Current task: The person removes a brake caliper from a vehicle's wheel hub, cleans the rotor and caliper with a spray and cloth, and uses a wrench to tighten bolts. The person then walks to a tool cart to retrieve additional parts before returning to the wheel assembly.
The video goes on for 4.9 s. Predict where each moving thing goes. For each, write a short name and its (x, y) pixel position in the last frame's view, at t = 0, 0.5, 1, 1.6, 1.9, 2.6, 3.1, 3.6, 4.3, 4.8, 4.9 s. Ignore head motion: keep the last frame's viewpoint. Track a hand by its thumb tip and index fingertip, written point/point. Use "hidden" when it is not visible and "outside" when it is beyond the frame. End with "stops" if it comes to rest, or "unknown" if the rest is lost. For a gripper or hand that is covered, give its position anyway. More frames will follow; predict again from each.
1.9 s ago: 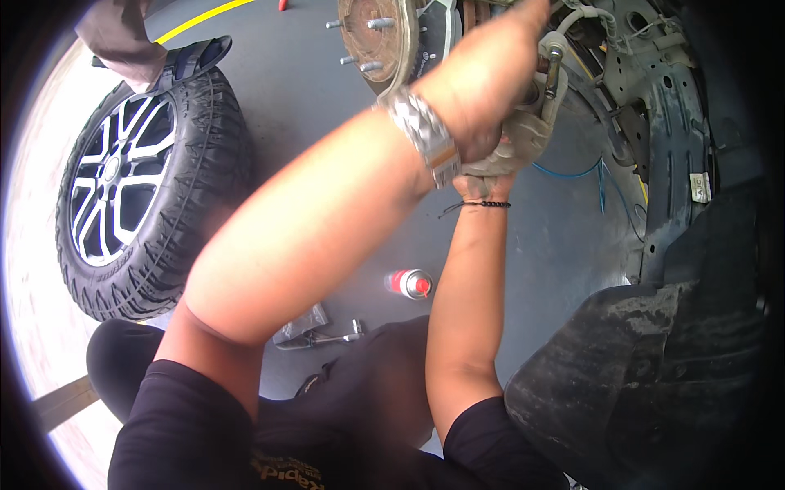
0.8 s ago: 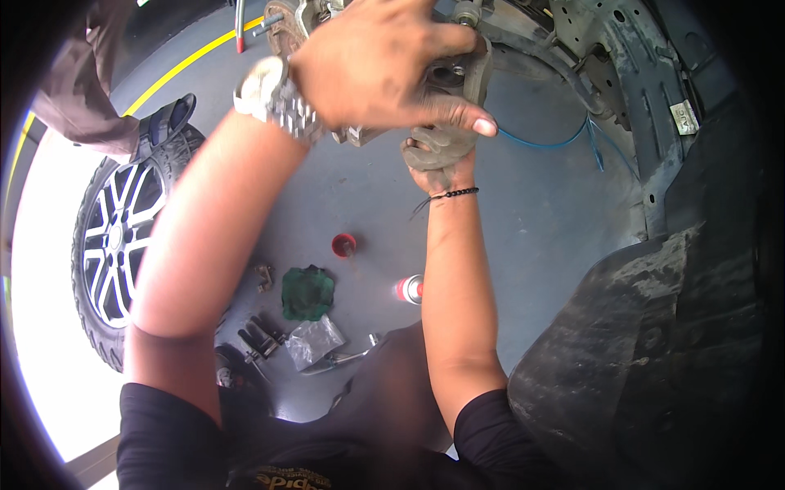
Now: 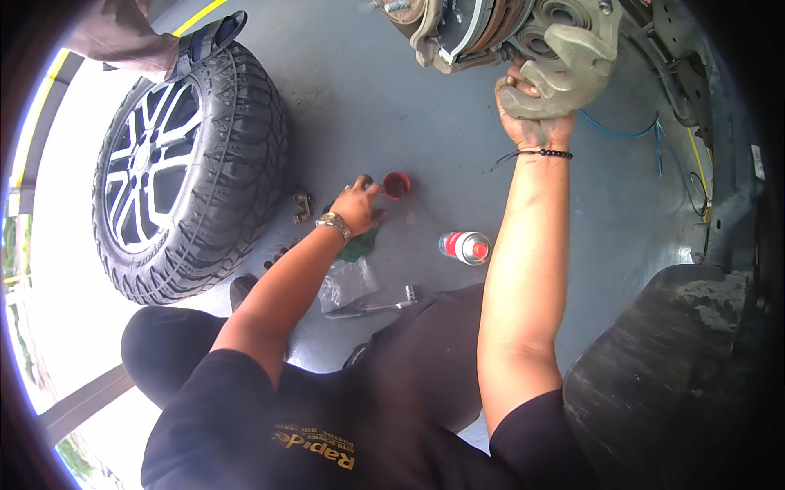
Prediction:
grey metal brake caliper: (569, 55) (552, 85) (597, 68) (571, 46) (570, 48) (555, 49) (551, 52) (551, 55) (576, 48) (551, 56) (551, 55)
left hand: (383, 207)/(380, 186) (390, 202)/(384, 192) (418, 189)/(418, 183) (387, 159)/(362, 142) (513, 97)/outside (550, 43)/outside (542, 32)/outside (553, 23)/(597, 5) (630, 138)/outside (578, 56)/(607, 1) (560, 54)/(609, 8)
right hand: (567, 68)/(543, 56) (566, 67)/(545, 52) (579, 74)/(560, 66) (557, 79)/(542, 59) (553, 77)/(541, 56) (549, 67)/(523, 48) (548, 69)/(520, 48) (554, 70)/(524, 47) (568, 61)/(539, 34) (557, 62)/(528, 48) (557, 61)/(531, 47)

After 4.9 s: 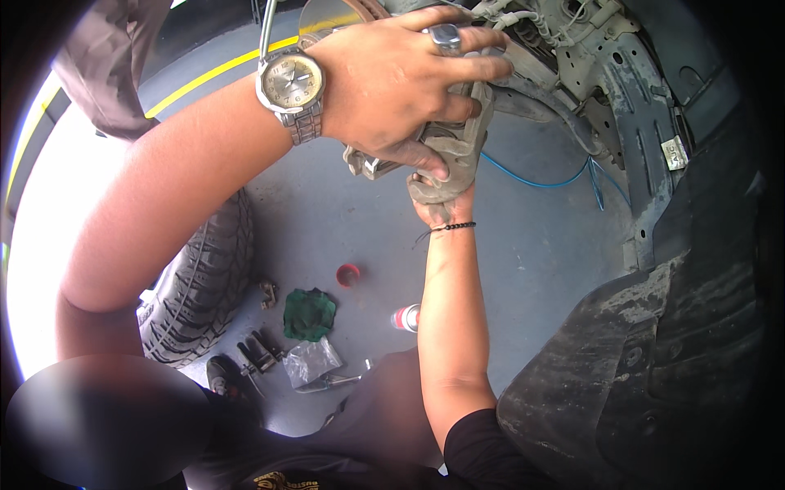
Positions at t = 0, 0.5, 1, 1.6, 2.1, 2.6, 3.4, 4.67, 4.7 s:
grey metal brake caliper: (459, 141) (468, 137) (460, 116) (468, 107) (472, 107) (484, 112) (500, 104) (504, 122) (503, 119)
left hand: (434, 159)/(476, 101) outside outside outside outside outside outside (514, 35)/(508, 21) (511, 32)/(507, 19)
right hand: (464, 146)/(442, 137) (476, 156)/(458, 142) (476, 141)/(465, 124) (489, 135)/(476, 120) (499, 138)/(487, 127) (522, 140)/(508, 128) (532, 125)/(530, 119) (531, 144)/(525, 136) (530, 142)/(524, 134)

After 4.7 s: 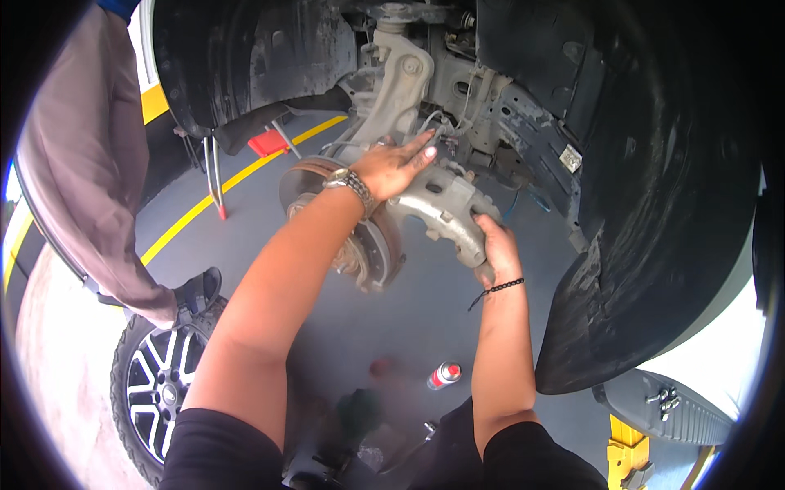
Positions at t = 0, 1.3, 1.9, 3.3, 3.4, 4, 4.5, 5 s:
grey metal brake caliper: (449, 208) (441, 207) (428, 227) (422, 224) (419, 226) (417, 229) (434, 215) (426, 210)
left hand: (436, 154)/(425, 133) (429, 139)/(435, 137) (413, 128)/(420, 132) (386, 248)/(334, 226) (382, 254)/(336, 231) (353, 324)/(320, 304) (404, 295)/(357, 268) (381, 313)/(350, 293)
right hand: (472, 216)/(466, 210) (471, 217)/(465, 208) (453, 245)/(451, 228) (456, 241)/(447, 231) (447, 249)/(441, 240) (437, 257)/(428, 255) (467, 222)/(451, 213) (446, 222)/(436, 211)

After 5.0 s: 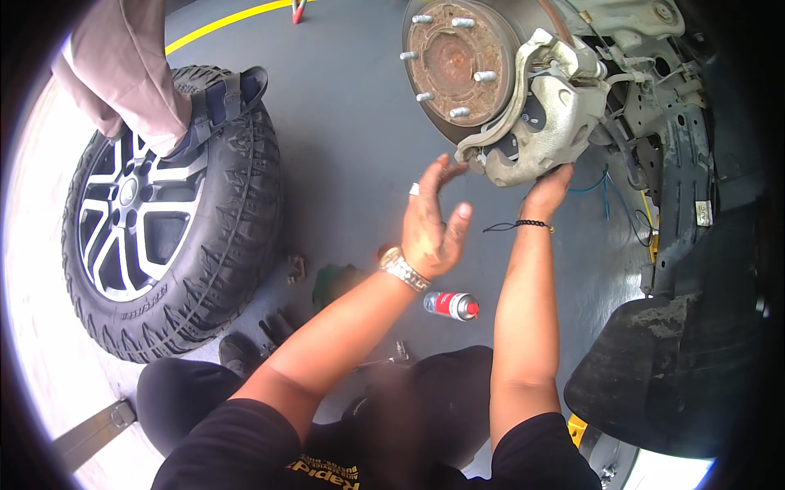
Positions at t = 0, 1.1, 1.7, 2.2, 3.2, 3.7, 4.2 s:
grey metal brake caliper: (554, 129) (543, 132) (513, 148) (491, 136) (488, 121) (492, 109) (513, 123)
left hand: (466, 206)/(437, 155) (294, 179)/(313, 177) (341, 280)/(331, 266) (354, 259)/(350, 246) (506, 168)/(487, 102) (522, 214)/(486, 133) (521, 230)/(510, 145)
right hand: (571, 156)/(561, 138) (526, 138)/(530, 135) (528, 138)/(521, 124) (513, 139)/(507, 132) (529, 160)/(507, 136) (525, 164)/(505, 130) (545, 168)/(523, 133)

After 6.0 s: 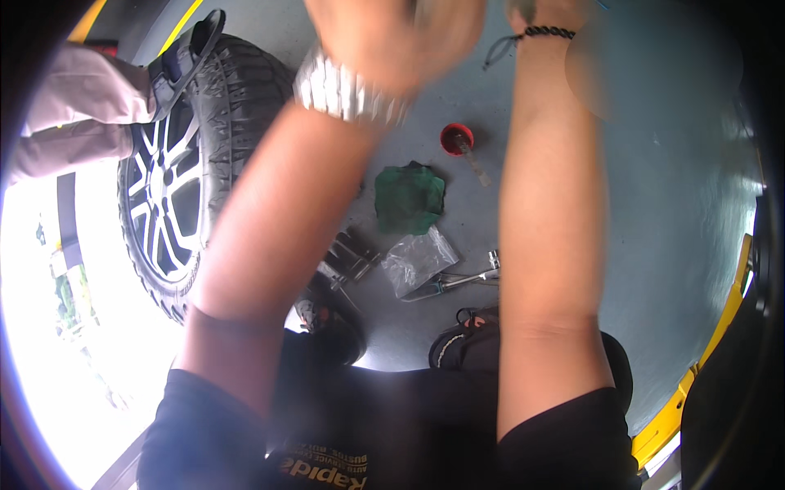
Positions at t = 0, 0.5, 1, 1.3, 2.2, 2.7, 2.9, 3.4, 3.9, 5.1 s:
dirty green rag: (408, 197) (401, 187) (314, 64) (298, 43) (472, 161) (441, 149) (423, 159) (441, 155) (401, 171) hidden
small metal bolt: hidden hidden hidden hidden hidden hidden hidden hidden (683, 467) outside
right hand: outside (406, 158)/(421, 163) (419, 35)/(365, 29) (378, 10)/(362, 28) (490, 118)/(509, 106) (420, 241)/(419, 198) (451, 246)/(437, 208) (552, 312)/(558, 283) (684, 467)/(680, 466) outside

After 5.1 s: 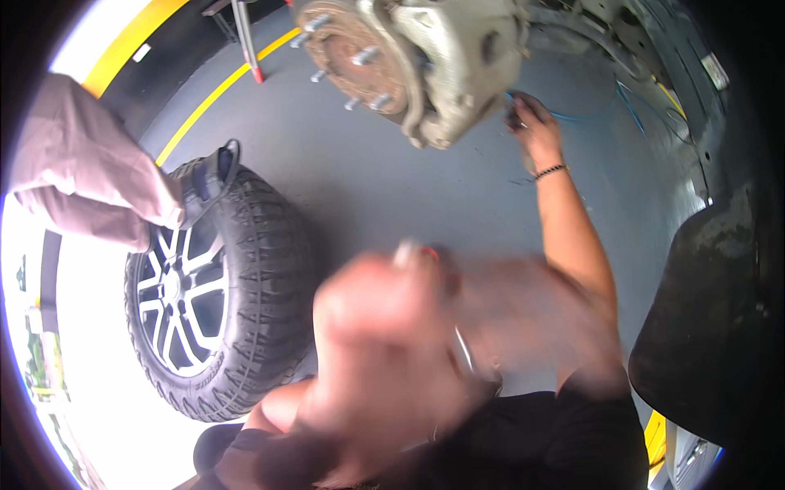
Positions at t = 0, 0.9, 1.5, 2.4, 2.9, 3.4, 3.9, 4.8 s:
grey metal brake caliper: (466, 61) (438, 101) (441, 104) (442, 98) stops
ratchet and open-end wrench: (448, 367) (448, 367) (448, 367) (448, 367) (460, 369) (430, 361) (398, 327) (422, 289)
left hand: outside/(559, 323) (437, 144)/(405, 110) (447, 141)/(420, 107) (437, 376)/(442, 358) (443, 386)/(442, 373) (419, 383)/(422, 362) (395, 342)/(393, 333) (423, 306)/(422, 295)
right hand: (515, 99)/(509, 95) (477, 89)/(465, 84) (474, 78)/(459, 85) (490, 80)/(476, 88) (481, 86)/(488, 109) (470, 93)/(468, 107) (466, 93)/(470, 106) (478, 84)/(486, 105)

